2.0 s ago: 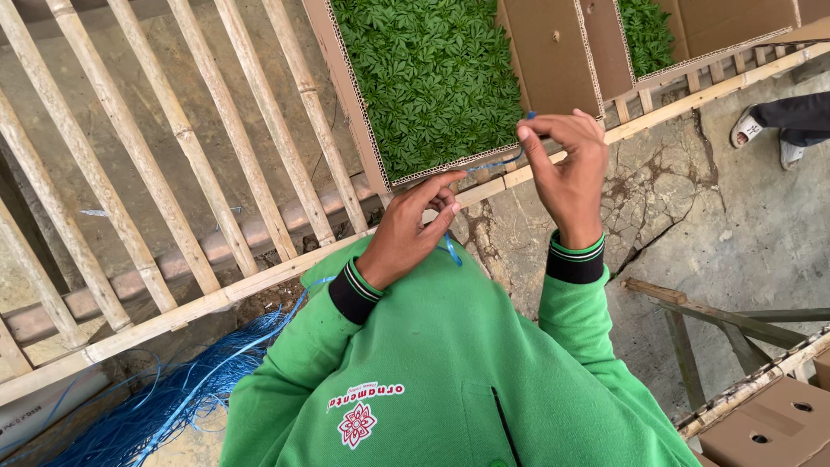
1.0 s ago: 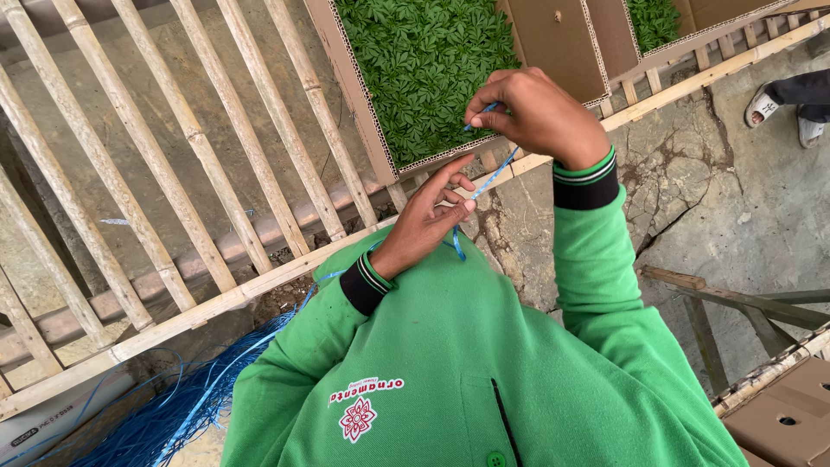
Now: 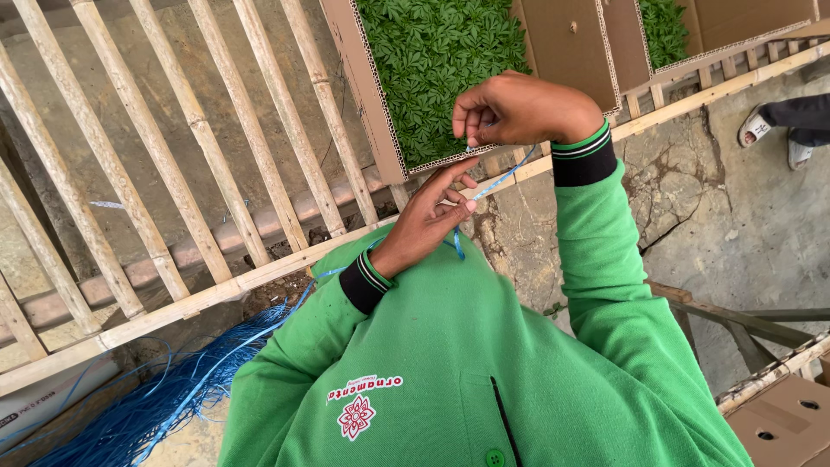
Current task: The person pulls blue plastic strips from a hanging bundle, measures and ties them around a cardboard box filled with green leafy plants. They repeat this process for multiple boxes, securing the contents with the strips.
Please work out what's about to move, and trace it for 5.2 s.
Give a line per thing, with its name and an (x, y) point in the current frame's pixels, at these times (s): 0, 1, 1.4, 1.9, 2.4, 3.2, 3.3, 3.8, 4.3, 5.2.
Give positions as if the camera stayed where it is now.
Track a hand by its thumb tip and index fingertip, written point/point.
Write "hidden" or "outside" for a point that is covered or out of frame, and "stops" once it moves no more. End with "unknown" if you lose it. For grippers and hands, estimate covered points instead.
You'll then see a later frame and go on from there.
blue plastic strip: (497, 182) (501, 183) (504, 183) (489, 190) (497, 179) (473, 215) (483, 210) (508, 217) (566, 148) (558, 152)
left hand: (475, 207)/(476, 160) (471, 210)/(480, 170) (473, 207)/(479, 163) (472, 201)/(481, 167) (483, 141)/(517, 122) (497, 110)/(507, 100) (498, 112)/(510, 102) (509, 133)/(522, 125) (512, 163)/(522, 158) (500, 163)/(505, 159)
right hand: (473, 141)/(463, 134) (484, 106)/(477, 98) (503, 104)/(501, 97) (478, 127)/(476, 114) (494, 132)/(488, 111) (515, 123)/(508, 100) (517, 123)/(509, 100) (525, 143)/(517, 121) (557, 181)/(562, 169) (508, 186)/(512, 180)

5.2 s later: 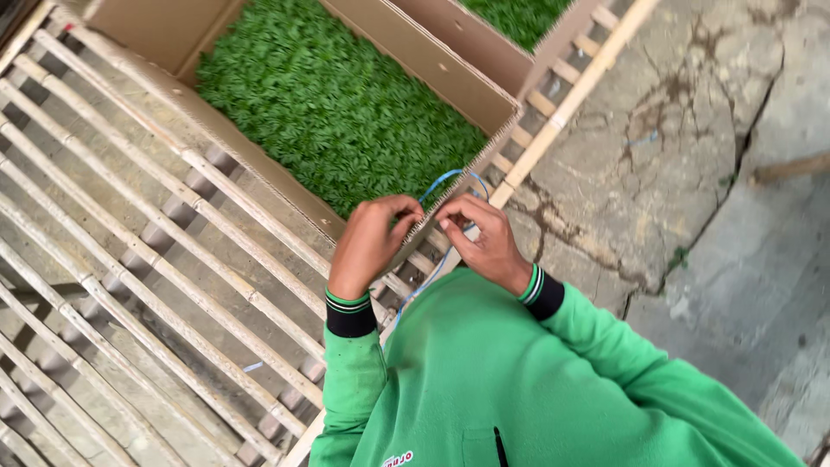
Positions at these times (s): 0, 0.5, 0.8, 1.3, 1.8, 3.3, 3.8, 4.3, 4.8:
cardboard box of green plants: (331, 104) (331, 104) (331, 104) (331, 104) (331, 104) (331, 104) (331, 104) (331, 104) (344, 151)
left hand: (414, 216)/(417, 209) (402, 218)/(410, 208) (405, 213)/(409, 207) (405, 213)/(409, 207) (410, 212)/(419, 193) (407, 218)/(424, 196) (409, 221)/(428, 193) (422, 203)/(419, 197) (429, 210)/(422, 210)
right hand: (444, 220)/(441, 216) (437, 223)/(432, 219) (434, 220)/(428, 216) (430, 228)/(423, 223) (436, 226)/(433, 222) (432, 221)/(436, 216) (432, 224)/(437, 220) (442, 241)/(445, 239) (454, 244)/(459, 241)

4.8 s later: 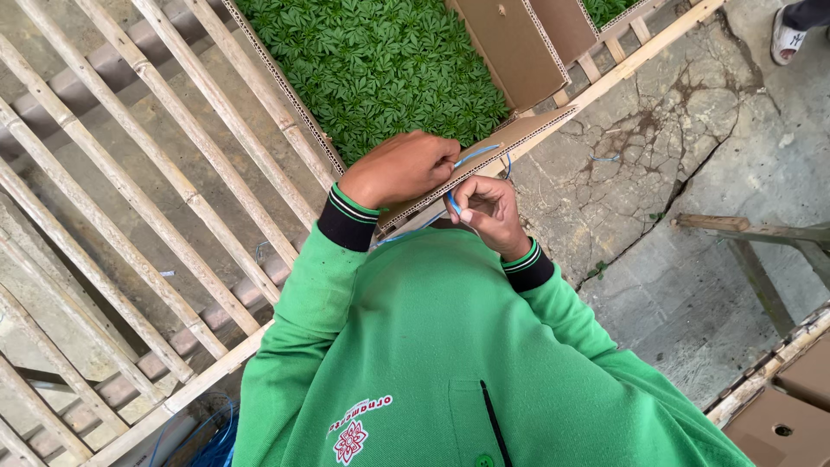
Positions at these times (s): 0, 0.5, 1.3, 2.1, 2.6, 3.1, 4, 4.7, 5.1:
blue plastic strip: (488, 149) (448, 203) (416, 202) (402, 213) (398, 209) (394, 208) (415, 204) (453, 165) (419, 221)
cardboard box of green plants: (389, 65) (360, 80) (363, 91) (363, 91) (363, 91) (363, 91) (363, 91) (370, 85) (376, 95)
left hand: (451, 169)/(441, 166) (456, 167)/(454, 159) (435, 186)/(436, 174) (429, 141)/(421, 143) (427, 138)/(419, 139) (422, 135)/(411, 138) (413, 212)/(411, 209) (409, 219)/(407, 216) (404, 209)/(406, 186)
right hand: (462, 213)/(464, 212) (492, 205)/(492, 205) (495, 163)/(498, 161) (468, 83)/(465, 103) (464, 81)/(463, 100) (475, 72)/(469, 90) (534, 70)/(521, 75) (531, 77)/(551, 39) (586, 149)/(544, 142)

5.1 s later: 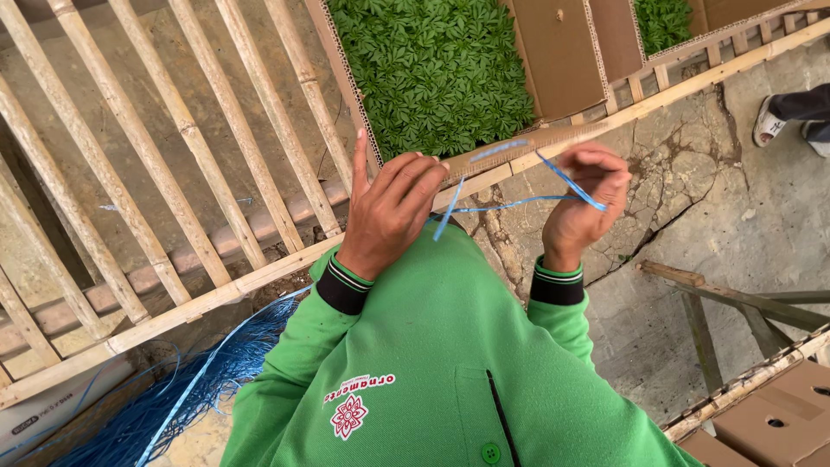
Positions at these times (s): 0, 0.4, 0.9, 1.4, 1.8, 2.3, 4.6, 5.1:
blue plastic strip: (545, 198) (651, 238) (426, 250) stops
cardboard box of green plants: (444, 65) (448, 72) (446, 67) (435, 62) (428, 40) (430, 25) (425, 18) (426, 6)
left hand: (433, 189)/(444, 167) (439, 187)/(444, 171) (440, 189)/(439, 176) (406, 178)/(398, 156) (385, 169)/(400, 132) (407, 164)/(406, 113) (504, 222)/(482, 221) (360, 148)/(360, 175)
right hand: (631, 175)/(587, 158) (793, 241)/(744, 235) (561, 255)/(571, 226) (480, 157)/(494, 122) (436, 79)/(450, 82) (418, 66)/(435, 71) unknown

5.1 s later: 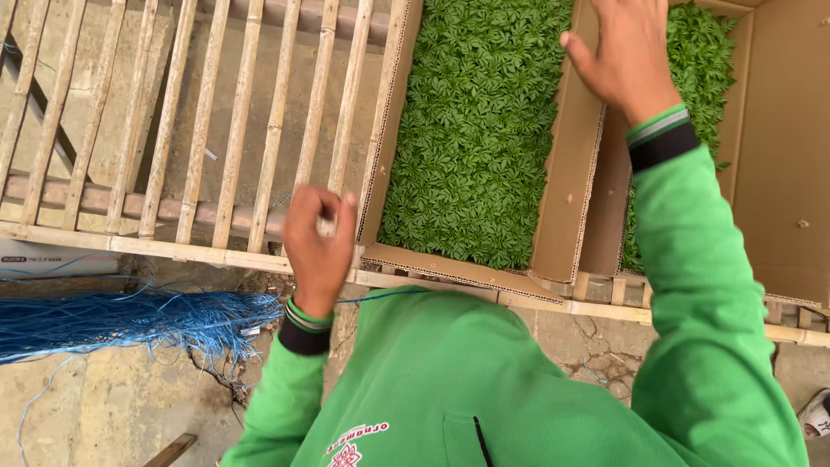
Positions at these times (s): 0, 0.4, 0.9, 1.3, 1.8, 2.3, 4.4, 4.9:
cardboard box of green plants: (477, 130) (470, 131) (466, 138) (472, 133) (444, 140) (441, 139) (441, 79) (458, 103)
left hand: (348, 198)/(335, 216) (393, 144)/(375, 81) (389, 172)/(390, 97) (427, 186)/(451, 134) (342, 154)/(365, 110) (347, 151)/(377, 114) (340, 158)/(363, 101) (338, 162)/(361, 103)
right hand: (571, 44)/(590, 1) (529, 196)/(559, 143) (495, 210)/(522, 166) (486, 207)/(528, 156) (508, 200)/(538, 150) (396, 242)/(406, 228) unknown

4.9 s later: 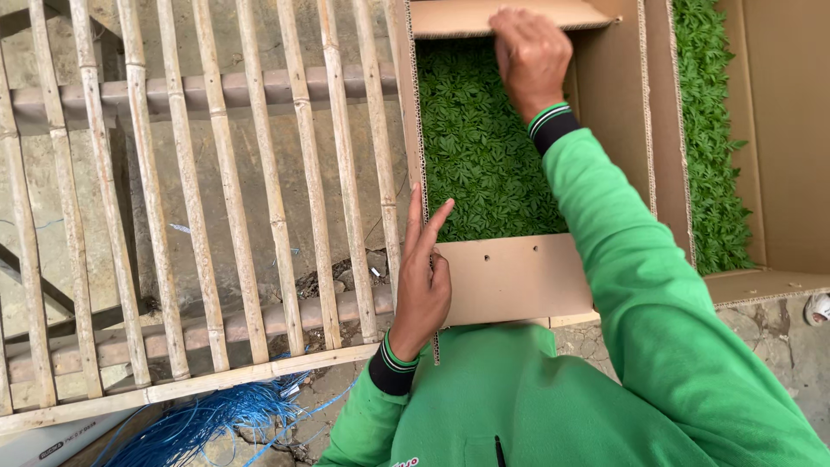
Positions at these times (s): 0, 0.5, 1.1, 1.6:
cardboard box of green plants: (512, 149) (521, 170) (534, 176) (546, 171)
left hand: (432, 263)/(448, 199) (444, 266)/(464, 207) (492, 247)/(507, 201) (552, 233)/(525, 188)
right hand: (507, 29)/(496, 21) (490, 94)/(488, 72) (637, 197)/(660, 171) (620, 242)/(666, 198)

